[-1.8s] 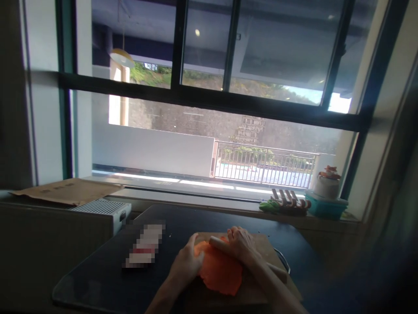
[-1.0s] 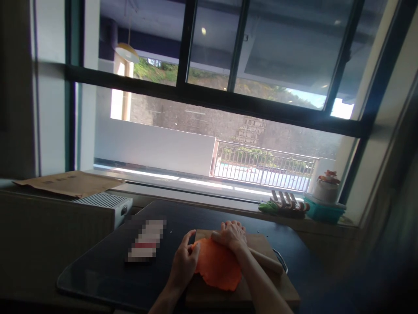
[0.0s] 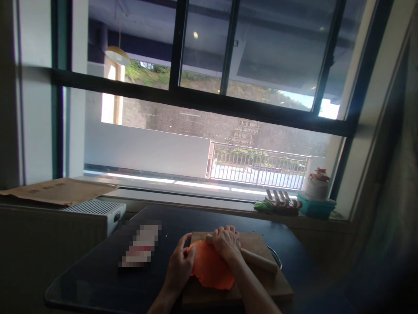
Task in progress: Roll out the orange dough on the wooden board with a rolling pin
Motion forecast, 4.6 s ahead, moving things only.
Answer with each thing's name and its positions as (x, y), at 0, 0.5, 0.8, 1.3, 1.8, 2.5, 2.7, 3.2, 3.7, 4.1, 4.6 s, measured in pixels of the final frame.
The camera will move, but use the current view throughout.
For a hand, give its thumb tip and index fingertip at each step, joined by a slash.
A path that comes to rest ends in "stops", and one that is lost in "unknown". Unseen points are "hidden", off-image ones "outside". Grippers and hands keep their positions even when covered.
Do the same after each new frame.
wooden rolling pin: (242, 254) (242, 251) (242, 253) (241, 253) (242, 249) (242, 248) (241, 252) (242, 248) (241, 248) (241, 251) (242, 242)
left hand: (195, 245)/(192, 235) (194, 245)/(192, 235) (195, 245)/(192, 235) (194, 245)/(192, 236) (195, 245)/(192, 236) (195, 245)/(192, 236) (195, 246)/(192, 235) (195, 245)/(192, 236) (196, 245)/(192, 236) (196, 245)/(193, 236) (193, 238)/(188, 226)
right hand: (217, 229)/(218, 235) (220, 226)/(220, 231) (216, 229)/(218, 236) (217, 229)/(217, 236) (219, 225)/(222, 229) (220, 224)/(221, 228) (217, 228)/(218, 234) (220, 225)/(221, 230) (219, 226)/(220, 231) (216, 229)/(217, 237) (224, 220)/(224, 224)

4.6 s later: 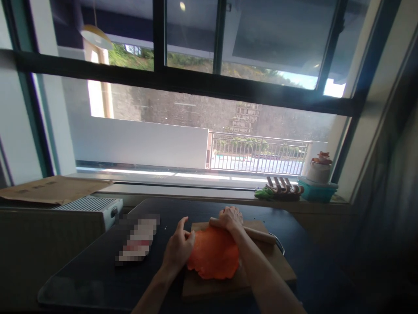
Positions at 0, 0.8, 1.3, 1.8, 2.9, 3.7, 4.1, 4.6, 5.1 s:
orange dough sheet: (213, 253) (218, 259) (218, 262) stops
wooden rolling pin: (243, 230) (259, 234) (254, 242) (254, 244) (253, 244) (252, 244) (253, 239) stops
left hand: (192, 231)/(187, 218) (201, 242)/(197, 228) (198, 244)/(196, 235) (197, 244)/(196, 236) (197, 243)/(197, 236) (197, 245)/(197, 238) (197, 244)/(197, 238) (198, 244)/(197, 237) (199, 241)/(194, 230)
right hand: (224, 210)/(224, 214) (239, 215)/(238, 221) (230, 221)/(228, 221) (225, 225)/(226, 229) (223, 223)/(224, 226) (223, 223)/(223, 228) (225, 218)/(225, 224) stops

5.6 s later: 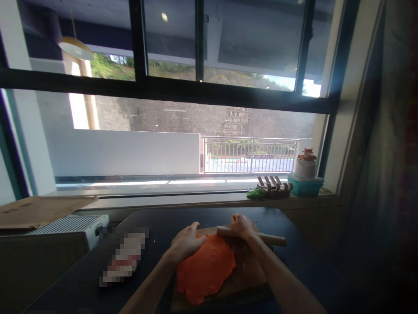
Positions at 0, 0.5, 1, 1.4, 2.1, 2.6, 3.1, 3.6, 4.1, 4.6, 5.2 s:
orange dough sheet: (206, 267) (207, 268) (208, 263) (205, 234) (207, 250) stops
wooden rolling pin: (251, 236) (251, 236) (250, 236) (252, 236) (247, 243) (243, 246) (244, 240) (245, 241) (245, 244) (245, 242) (245, 238)
left hand: (203, 237)/(198, 227) (208, 246)/(204, 234) (204, 237)/(201, 239) (193, 235)/(187, 224) (190, 243)/(182, 227) (186, 245)/(182, 231) (187, 246)/(182, 231) stops
right hand: (233, 218)/(231, 223) (232, 219)/(233, 224) (232, 219)/(232, 225) (232, 220)/(232, 225) (222, 220)/(223, 231) (215, 226)/(217, 230) (219, 221)/(222, 225) (219, 221)/(221, 225) (217, 227)/(219, 232) (218, 224)/(221, 229) (220, 221)/(223, 225)

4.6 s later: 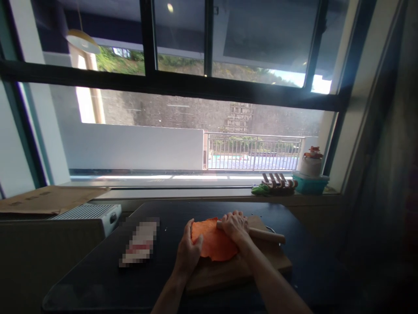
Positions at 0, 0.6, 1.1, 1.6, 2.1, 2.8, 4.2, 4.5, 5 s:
orange dough sheet: (214, 239) (215, 240) (213, 239) (212, 239) (214, 239) (213, 239) (217, 252) (216, 255) (217, 256)
wooden rolling pin: (250, 232) (251, 229) (250, 230) (250, 232) (251, 229) (250, 229) (259, 232) (259, 234) (262, 232)
left hand: (199, 233)/(193, 220) (199, 234)/(194, 220) (198, 233)/(193, 220) (198, 233)/(193, 219) (199, 234)/(194, 220) (198, 233)/(193, 220) (210, 276)/(220, 258) (210, 282)/(220, 258) (211, 287)/(222, 260)

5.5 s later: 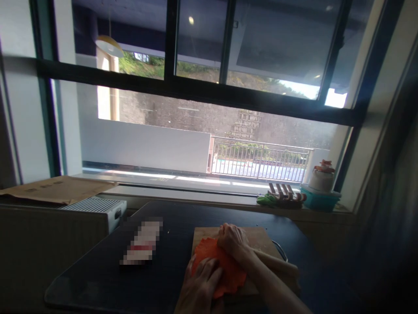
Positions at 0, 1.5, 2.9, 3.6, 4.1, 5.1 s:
orange dough sheet: (218, 266) (218, 265) (223, 244) (220, 259) stops
wooden rolling pin: (259, 257) (256, 248) (267, 241) (250, 248) (251, 250) (250, 242)
left hand: (213, 295)/(225, 271) (213, 294)/(223, 269) (218, 225)/(217, 226) (203, 242)/(200, 229) (204, 245)/(201, 231) (203, 246)/(202, 233)
right hand: (223, 223)/(223, 230) (222, 222)/(224, 226) (250, 219)/(249, 225) (227, 220)/(226, 224) (222, 226)/(223, 230) (226, 217)/(228, 223)

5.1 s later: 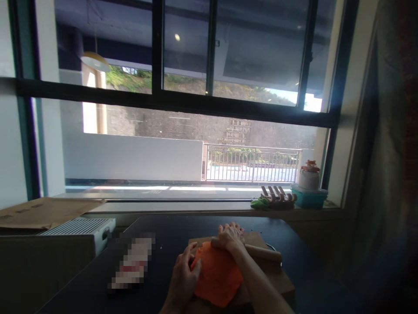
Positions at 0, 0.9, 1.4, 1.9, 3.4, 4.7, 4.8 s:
right hand: (221, 225)/(223, 232) (216, 236)/(219, 243) (219, 231)/(221, 238) (220, 225)/(223, 230) stops

